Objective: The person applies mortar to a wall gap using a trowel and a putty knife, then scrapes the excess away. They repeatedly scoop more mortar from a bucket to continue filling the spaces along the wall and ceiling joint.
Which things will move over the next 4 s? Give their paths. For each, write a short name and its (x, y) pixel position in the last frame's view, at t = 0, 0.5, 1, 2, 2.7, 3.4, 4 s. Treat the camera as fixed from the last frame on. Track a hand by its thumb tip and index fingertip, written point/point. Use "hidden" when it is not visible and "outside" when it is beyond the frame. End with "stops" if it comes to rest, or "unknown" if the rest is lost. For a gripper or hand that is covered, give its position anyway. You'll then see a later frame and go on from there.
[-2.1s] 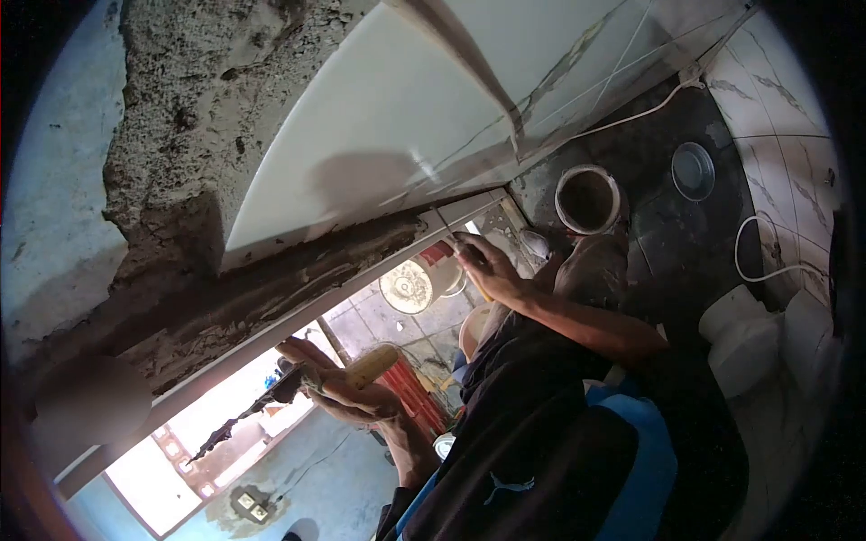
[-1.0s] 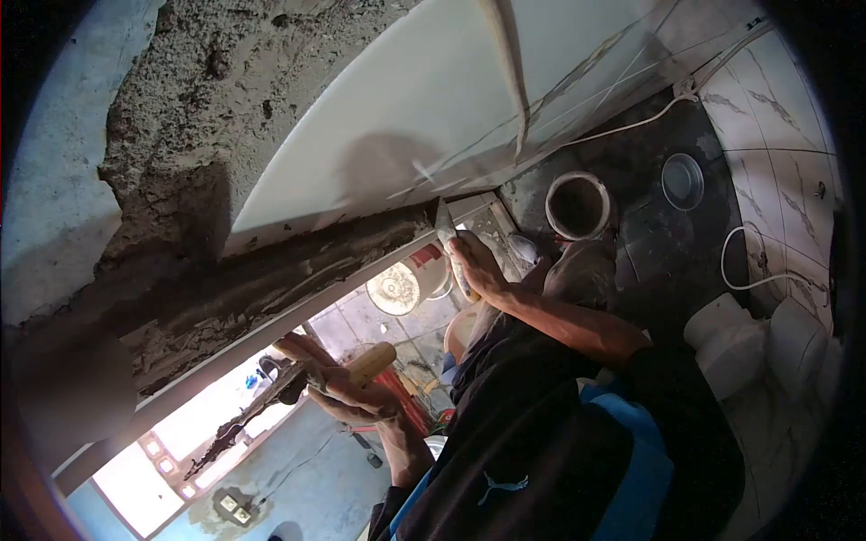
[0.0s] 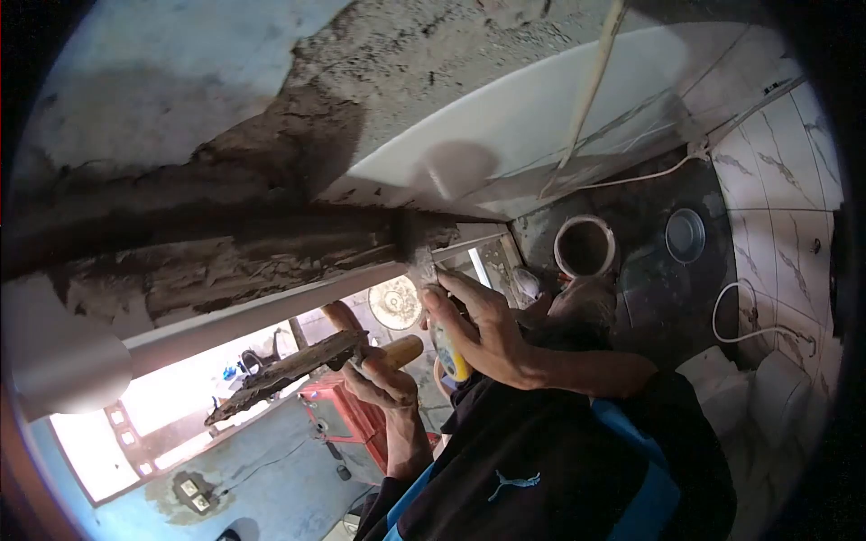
wooden-handled masonry trowel: (325, 356) (315, 336) (374, 328) (307, 409) (323, 354) (310, 361) (309, 366)
yellow-handled putty knife: (433, 291) (283, 348) (506, 321) (524, 271) (464, 245) (475, 238) (485, 222)
left hand: (364, 363)/(368, 343) (343, 346)/(360, 321) (417, 363)/(403, 349) (341, 409)/(331, 362) (357, 357)/(308, 329) (341, 361)/(295, 346) (340, 363)/(300, 347)
right hand: (429, 307)/(430, 289) (363, 402)/(336, 343) (544, 344)/(512, 338) (522, 278)/(513, 260) (460, 267)/(468, 245) (484, 254)/(476, 245) (494, 225)/(487, 218)

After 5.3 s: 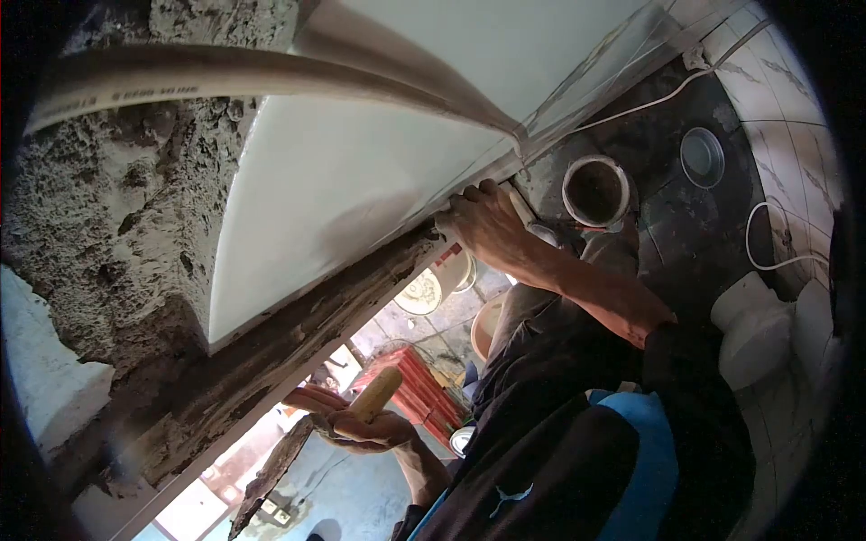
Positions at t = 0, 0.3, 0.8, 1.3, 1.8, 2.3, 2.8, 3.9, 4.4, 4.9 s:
yellow-handled putty knife: (447, 220) (459, 212) (451, 219) (440, 227) (434, 231) (443, 233) (451, 229) (429, 246) (438, 243) (455, 245)
right hand: (458, 225)/(449, 220) (476, 214)/(466, 209) (461, 228)/(456, 218) (455, 237)/(448, 225) (449, 243)/(443, 232) (455, 244)/(450, 232) (468, 244)/(452, 227) (448, 261)/(431, 244) (451, 258)/(433, 243) (471, 259)/(453, 243)

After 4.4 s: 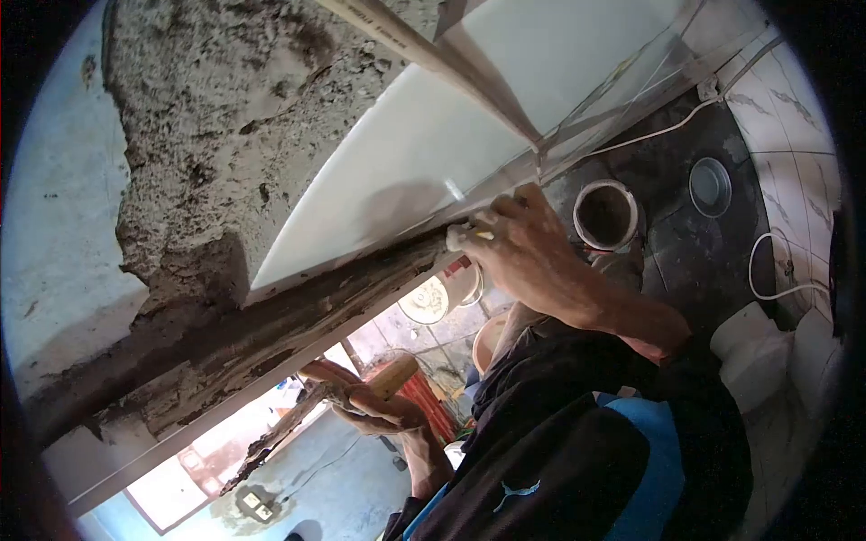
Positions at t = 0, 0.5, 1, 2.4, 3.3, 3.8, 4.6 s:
wooden-handled masonry trowel: (311, 399) (315, 399) (312, 394) (527, 343) (583, 257) (576, 236) (580, 239)
yellow-handled putty knife: (461, 237) (476, 240) (489, 223) (637, 250) (617, 212) (594, 207) (610, 219)
left hand: (353, 401)/(314, 375) (357, 398)/(328, 378) (346, 398)/(315, 374) (529, 403)/(529, 398) (595, 262)/(596, 267) (584, 236)/(586, 239) (587, 242)/(591, 245)
right hand: (472, 251)/(457, 236) (489, 256)/(474, 238) (508, 217)/(511, 210) (654, 271)/(636, 267) (623, 213)/(626, 208) (601, 208)/(603, 208) (611, 214)/(612, 211)

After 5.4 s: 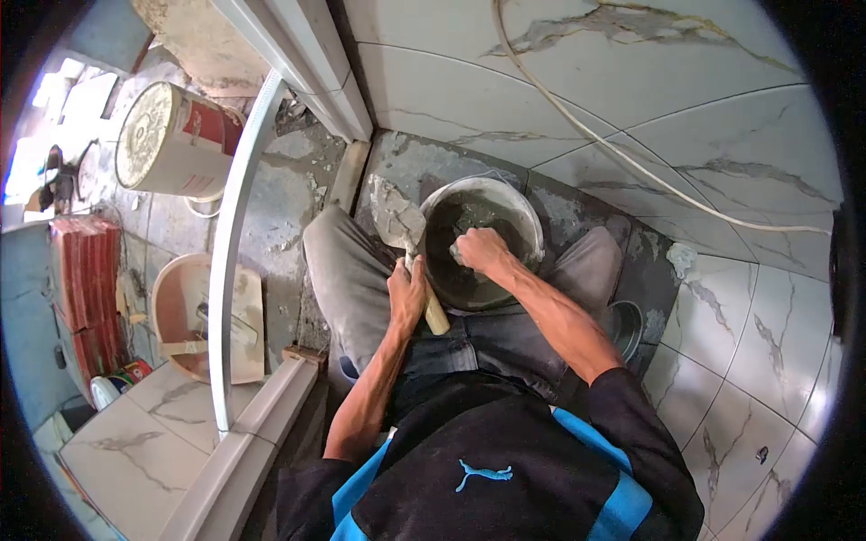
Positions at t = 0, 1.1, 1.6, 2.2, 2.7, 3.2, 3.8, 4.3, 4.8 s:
wooden-handled masonry trowel: (406, 239) (405, 229) (467, 271) (480, 284) (462, 281) (465, 277) (428, 264) (430, 275) (447, 242)
yellow-handled putty knife: (457, 250) (485, 249) (550, 268) (558, 259) (530, 254) (577, 250) (572, 254) (571, 230) (566, 270)
left hand: (418, 255)/(415, 267) (418, 250)/(420, 255) (459, 303)/(458, 314) (460, 343)/(449, 354) (443, 338)/(436, 340) (444, 333)/(439, 346) (432, 330)/(412, 329) (438, 340)/(414, 336) (455, 314)/(429, 316)
right hand: (461, 252)/(467, 251) (500, 256)/(499, 247) (552, 280)/(561, 256) (556, 271)/(563, 268) (544, 253)/(522, 263) (564, 276)/(569, 254) (581, 282)/(579, 259) (592, 256)/(565, 233) (565, 285)/(564, 257)

